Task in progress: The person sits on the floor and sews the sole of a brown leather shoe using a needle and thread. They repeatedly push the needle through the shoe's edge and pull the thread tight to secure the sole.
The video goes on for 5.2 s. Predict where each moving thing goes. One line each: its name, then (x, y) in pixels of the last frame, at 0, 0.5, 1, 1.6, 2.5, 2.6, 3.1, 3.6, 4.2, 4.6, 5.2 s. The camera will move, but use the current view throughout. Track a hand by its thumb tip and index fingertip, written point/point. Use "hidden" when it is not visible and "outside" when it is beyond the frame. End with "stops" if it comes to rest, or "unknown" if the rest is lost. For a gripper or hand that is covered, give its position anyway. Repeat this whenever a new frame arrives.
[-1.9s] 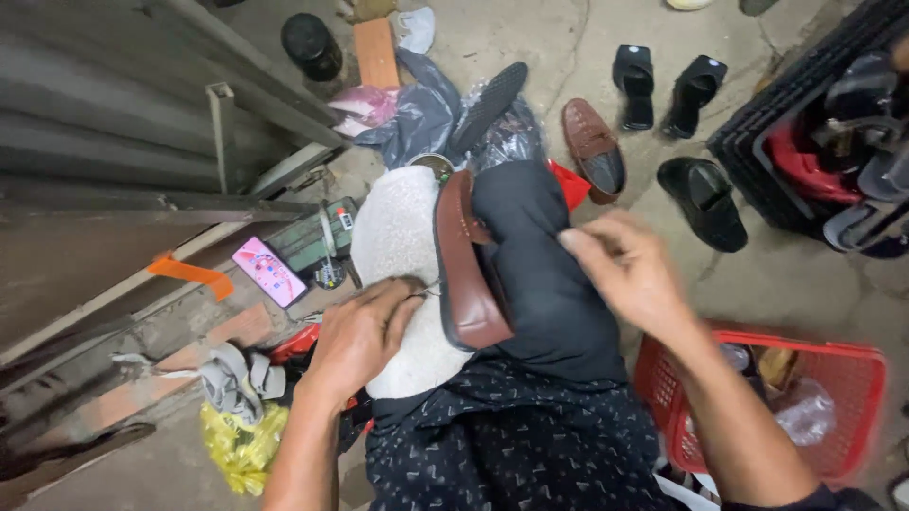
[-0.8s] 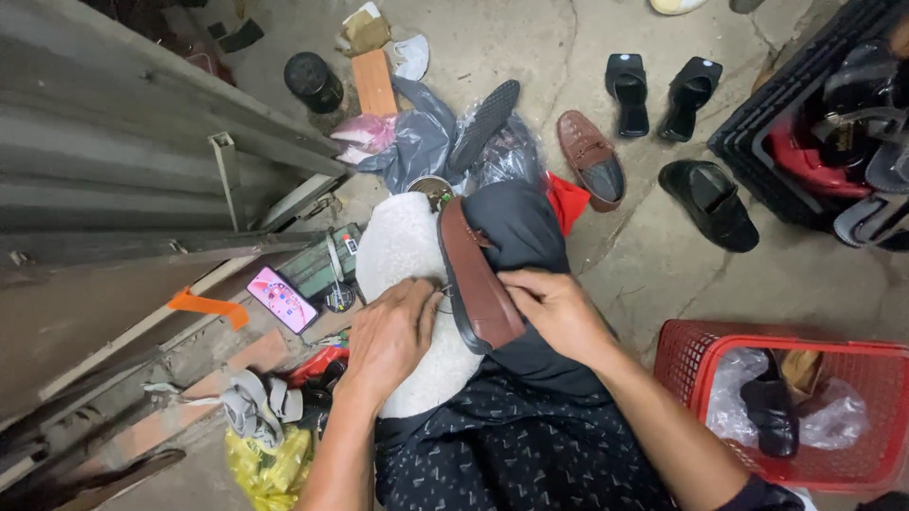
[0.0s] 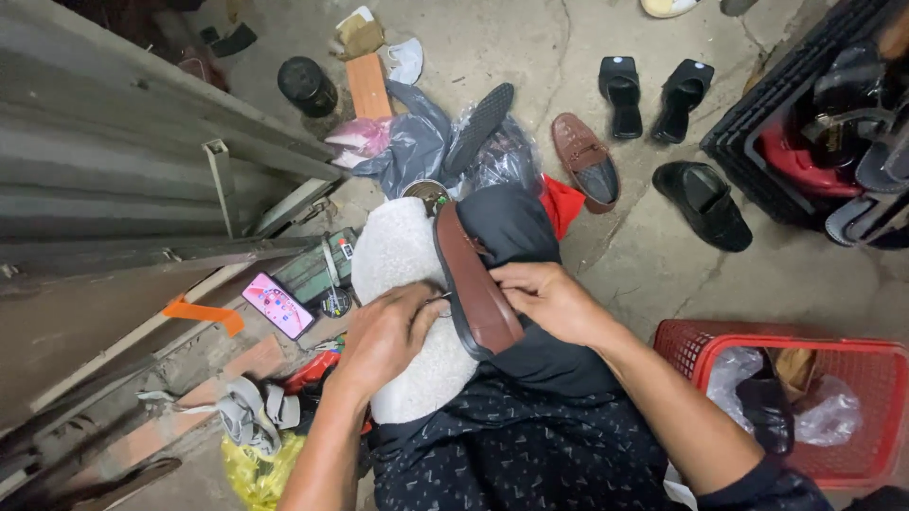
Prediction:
sewing awl needle: (440, 297) (424, 303) (405, 314) (424, 355) (413, 323) (426, 314) (392, 328) (452, 310) (401, 385) (196, 476) (338, 400)
black sewing thread: (445, 305) (438, 307) (432, 310) (408, 322) (439, 317) (446, 313) (431, 315) (403, 318) (440, 326) (414, 314) (405, 325)
left hand: (445, 300)/(438, 311) (440, 316)/(402, 334) (412, 318)/(399, 344) (440, 350)/(443, 351) (414, 329)/(405, 355) (426, 320)/(420, 345) (405, 342)/(393, 349) (447, 325)/(456, 308) (420, 391)/(412, 409) (173, 448)/(180, 471) (299, 348)/(295, 338)
right hand: (501, 292)/(478, 272) (490, 295)/(468, 288) (540, 272)/(522, 254) (457, 356)/(463, 285) (552, 293)/(562, 310) (571, 287)/(584, 309) (585, 271)/(572, 306) (653, 262)/(642, 279) (542, 305)/(527, 278) (523, 314)/(535, 322) (593, 293)/(594, 318)

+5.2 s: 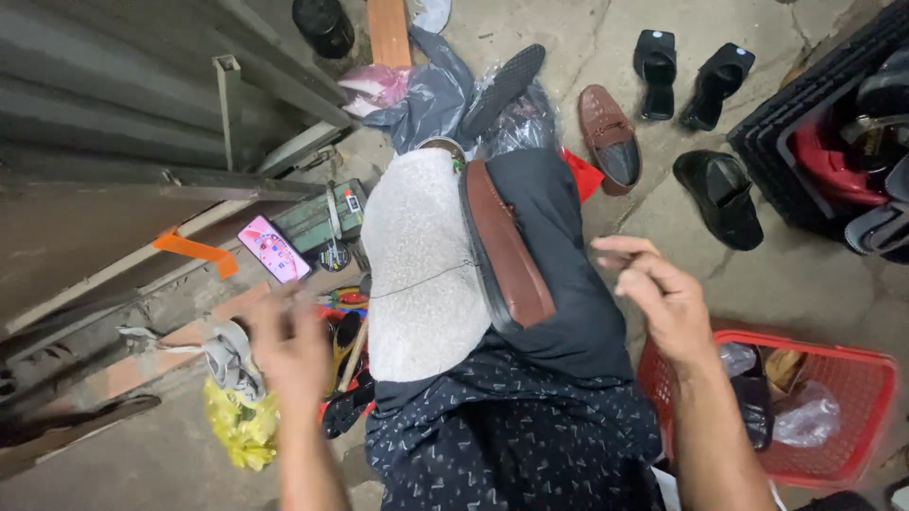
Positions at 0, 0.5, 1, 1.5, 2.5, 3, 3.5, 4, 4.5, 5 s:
brown leather loafer: (504, 247) (504, 247) (504, 247) (498, 250) (502, 249) (496, 244) (496, 235) (490, 238) (455, 246) (484, 243)
sewing awl needle: (339, 352) (479, 296) (488, 291) (467, 295) (471, 297) (481, 296) (497, 284) (494, 283) (411, 271) (446, 259)
black sewing thread: (423, 280) (410, 289) (407, 289) (428, 286) (428, 286) (428, 286) (428, 286) (428, 286) (444, 279) (464, 270)
left hand: (301, 296)/(297, 285) (470, 301)/(487, 277) (487, 295)/(500, 271) (465, 298)/(478, 276) (452, 330)/(471, 295) (459, 333)/(482, 294) (479, 307)/(509, 283) (484, 301)/(508, 287) (403, 275)/(412, 274) (437, 274)/(439, 281)
right hand: (619, 270)/(615, 296) (620, 228)/(613, 247) (644, 247)/(643, 264) (516, 316)/(526, 265) (512, 320)/(522, 292) (502, 317)/(508, 306) (521, 301)/(538, 305) (504, 319)/(522, 286) (539, 257)/(530, 238) (577, 276)/(560, 278)

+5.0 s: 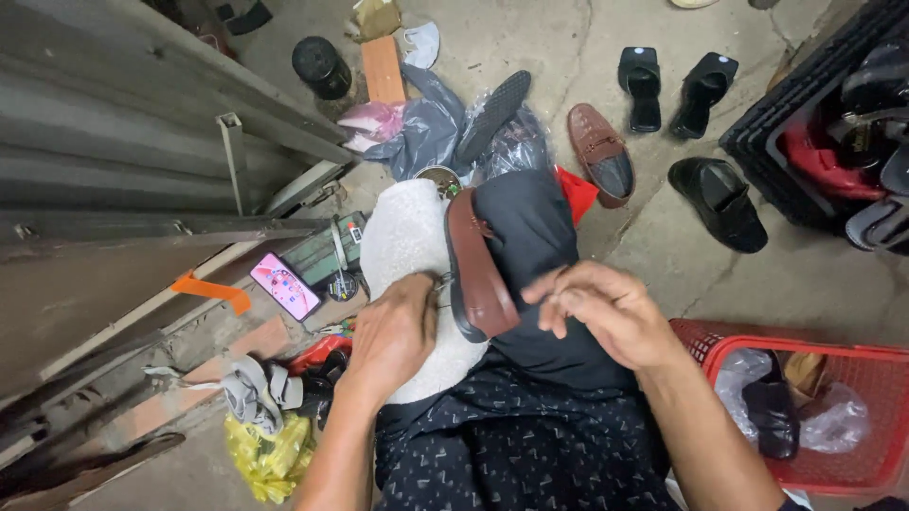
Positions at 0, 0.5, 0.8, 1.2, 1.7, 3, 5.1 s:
sewing awl needle: (440, 284) (441, 286) (442, 282) (439, 293) (367, 329) (434, 349) (193, 457)
black sewing thread: (445, 298) hidden hidden hidden (420, 304) (413, 323) (424, 312)
left hand: (432, 299)/(435, 306) (447, 287)/(449, 300) (444, 288)/(438, 305) (456, 300)/(434, 313) (387, 332)/(344, 368) (451, 360)/(447, 371) (185, 426)/(193, 447)
right hand: (563, 294)/(546, 297) (475, 279)/(463, 271) (471, 287)/(460, 272) (503, 288)/(477, 283) (494, 287)/(474, 282) (482, 353)/(502, 255) unknown

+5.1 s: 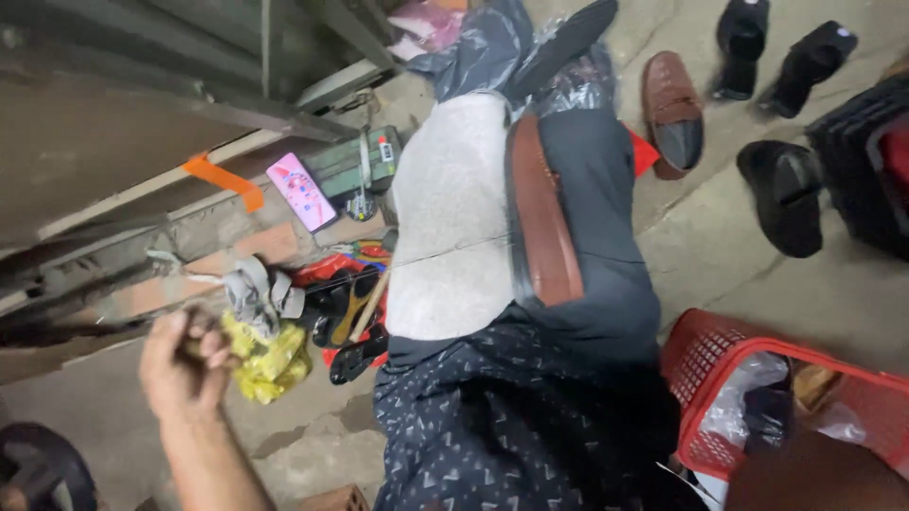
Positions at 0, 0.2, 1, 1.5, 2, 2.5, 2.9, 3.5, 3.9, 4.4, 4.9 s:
brown leather loafer: (541, 213) (541, 213) (541, 213) (541, 213) (541, 213) (541, 213) (529, 210) (527, 167) (534, 172) (530, 169) (538, 174)
sewing awl needle: (192, 348) (96, 368) (495, 253) (516, 261) (509, 267) (488, 266) (470, 267) (400, 230) (500, 233) (489, 233) (510, 236)
black sewing thread: (447, 250) (450, 250) (470, 235) (425, 261) (421, 267) (431, 259) (402, 270) (448, 219) stops
left hand: (186, 316)/(192, 338) (109, 341)/(132, 355) (476, 259)/(482, 253) (512, 267)/(503, 223) (518, 259)/(528, 253) (496, 260)/(510, 249) (484, 254)/(500, 239) (403, 250)/(402, 232) (469, 276)/(490, 251) (461, 267)/(493, 246) (486, 265)/(520, 247)

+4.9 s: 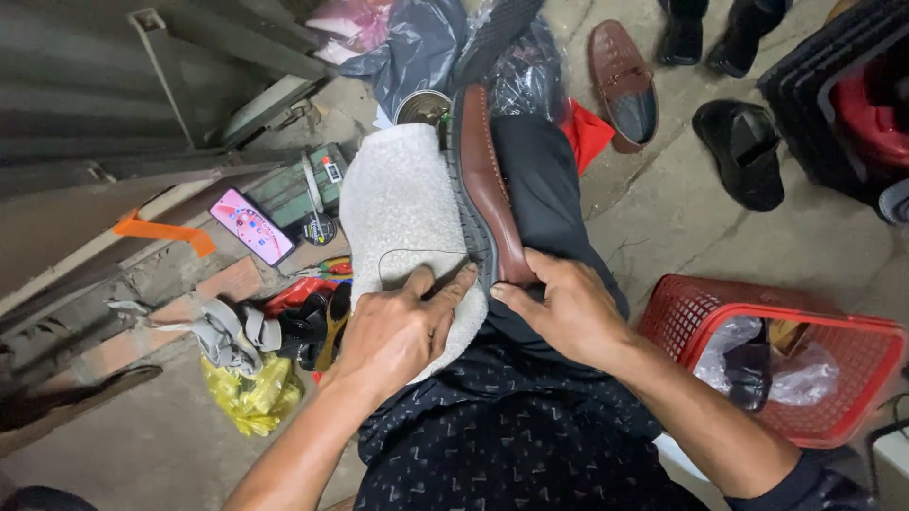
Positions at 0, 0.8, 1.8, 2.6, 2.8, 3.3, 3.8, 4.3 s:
brown leather loafer: (487, 192) (480, 184) (416, 275) (484, 242) (469, 215) (469, 191) (474, 194) (467, 197)
sewing awl needle: (466, 268) (478, 256) (351, 343) (423, 293) (420, 269) (423, 234) (429, 237) (423, 243)
left hand: (446, 304)/(478, 278) (463, 281)/(494, 261) (345, 352)/(357, 343) (421, 302)/(433, 297) (412, 282)/(426, 277) (404, 248)/(418, 230) (407, 255)/(416, 238) (436, 259)/(399, 266)
right hand: (502, 295)/(503, 271) (501, 280)/(508, 256) (562, 327)/(552, 308) (598, 310)/(585, 302) (511, 255)/(496, 240) (464, 223)/(459, 224) (505, 242)/(504, 258) (484, 237)/(480, 257)

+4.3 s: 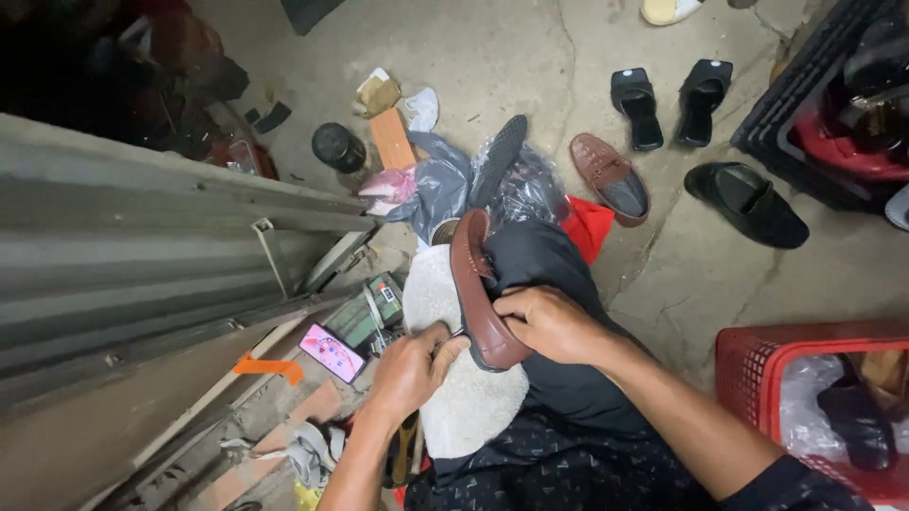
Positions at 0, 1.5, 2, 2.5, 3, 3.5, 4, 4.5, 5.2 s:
brown leather loafer: (481, 291) (481, 301) (484, 299) (496, 295) (496, 295) (482, 301) (502, 289) (501, 287) (490, 297)
sewing awl needle: (456, 334) (456, 373) (398, 436) (415, 426) (461, 351) (470, 388) (462, 355) (442, 355) (295, 487)
black sewing thread: hidden (452, 358) (438, 375) (447, 364) (453, 342) (458, 362) (472, 350) (466, 335) (455, 352)
left hand: (467, 344)/(441, 356) (468, 376)/(447, 408) (409, 435)/(395, 477) (437, 420)/(415, 463) (463, 359)/(470, 359) (476, 364)/(473, 394) (466, 338)/(469, 329) (451, 372)/(457, 375) (303, 476)/(307, 471)
right hand: (503, 320)/(504, 336) (484, 373)/(486, 286) (513, 364)/(516, 282) (564, 280)/(572, 311) (648, 290)/(663, 263) (499, 381)/(497, 302) (502, 366)/(516, 298) (502, 370)/(510, 300) (575, 321)/(574, 343)

